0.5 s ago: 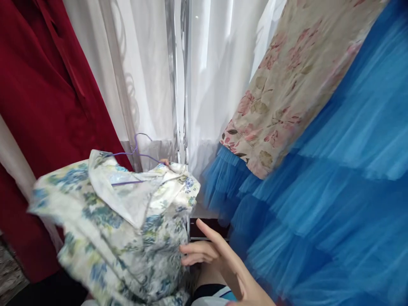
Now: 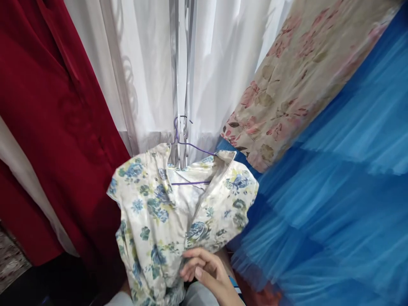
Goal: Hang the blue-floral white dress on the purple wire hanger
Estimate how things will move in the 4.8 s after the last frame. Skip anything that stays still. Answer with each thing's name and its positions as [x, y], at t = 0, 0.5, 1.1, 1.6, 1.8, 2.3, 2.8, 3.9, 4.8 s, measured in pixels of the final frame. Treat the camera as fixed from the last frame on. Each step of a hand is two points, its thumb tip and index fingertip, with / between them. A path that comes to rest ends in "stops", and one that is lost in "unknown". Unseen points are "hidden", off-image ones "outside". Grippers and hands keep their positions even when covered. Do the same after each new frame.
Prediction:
blue-floral white dress: [175, 225] [172, 208] [173, 201] [171, 200] [171, 199] [171, 198] [187, 207] [192, 201] [179, 192]
right hand: [196, 267]/[185, 256] [185, 216]/[187, 226] [183, 227]/[186, 237] [175, 158]/[175, 164] [174, 169]/[176, 175] [170, 188]/[176, 194] [178, 226]/[180, 228] [211, 153]/[212, 156] [203, 155]/[198, 155]

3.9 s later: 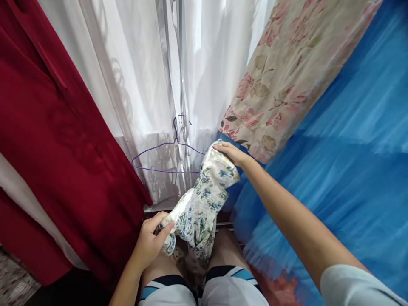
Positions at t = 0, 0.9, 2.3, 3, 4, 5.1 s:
blue-floral white dress: [201, 202] [186, 194] [194, 218] [196, 204] [186, 207] [194, 203]
purple wire hanger: [175, 156] [177, 157] [208, 168] [191, 160] stops
left hand: [170, 223]/[171, 226] [148, 147]/[145, 146] unknown
right hand: [214, 151]/[215, 153] [206, 154]/[201, 154] [228, 189]/[231, 159] [215, 192]/[214, 172] [198, 225]/[202, 235] [199, 234]/[204, 247]

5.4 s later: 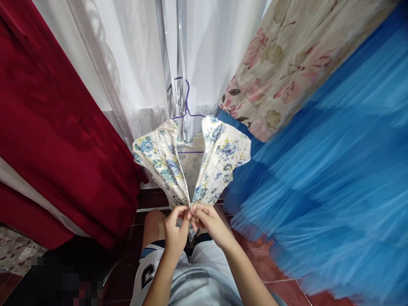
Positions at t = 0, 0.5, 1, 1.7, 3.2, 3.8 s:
blue-floral white dress: [189, 178] [188, 172] [186, 171] [187, 169] [200, 218] [195, 209]
left hand: [189, 213]/[189, 211] [194, 211]/[195, 213] [182, 180]/[184, 177] [116, 133]/[122, 141] [181, 221]/[178, 222] [148, 185]/[147, 188]
right hand: [191, 207]/[190, 220] [190, 141]/[187, 151] [189, 130]/[185, 139] [191, 171]/[195, 180] [228, 207]/[208, 195] [231, 194]/[230, 191]

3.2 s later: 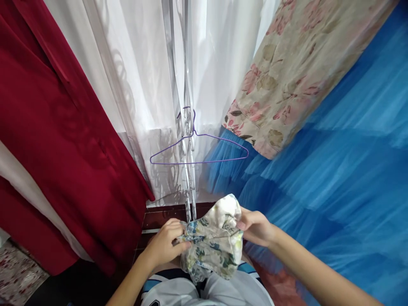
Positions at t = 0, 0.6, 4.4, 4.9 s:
blue-floral white dress: [212, 241] [207, 231] [185, 197] [186, 207]
purple wire hanger: [198, 148] [198, 148] hidden [185, 146]
left hand: [192, 244]/[188, 246] [157, 204]/[157, 207] unknown
right hand: [240, 228]/[219, 215] [242, 215]/[241, 211] [222, 259]/[208, 258] [219, 236]/[210, 237]

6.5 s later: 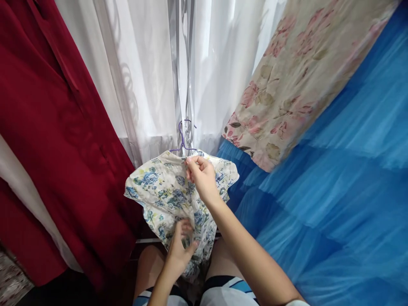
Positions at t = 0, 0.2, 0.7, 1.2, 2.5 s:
blue-floral white dress: [182, 204] [184, 205] [185, 204] [194, 203] [219, 237]
left hand: [194, 239]/[190, 225] [176, 191]/[165, 174] [170, 153]/[172, 157] [145, 188]/[145, 192] unknown
right hand: [187, 155]/[186, 164] [187, 163]/[189, 173] [184, 177]/[187, 184] [197, 210]/[202, 219] [257, 193]/[251, 202]

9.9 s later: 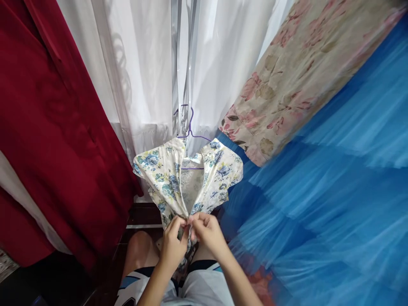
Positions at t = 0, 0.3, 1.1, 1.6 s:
blue-floral white dress: [186, 196] [181, 188] [188, 195] [185, 192]
left hand: [187, 227]/[188, 231] [190, 233]/[195, 235] [184, 147]/[186, 147] [135, 160]/[139, 161]
right hand: [190, 215]/[189, 224] [199, 152]/[198, 162] [191, 164]/[191, 169] [190, 187]/[194, 194]

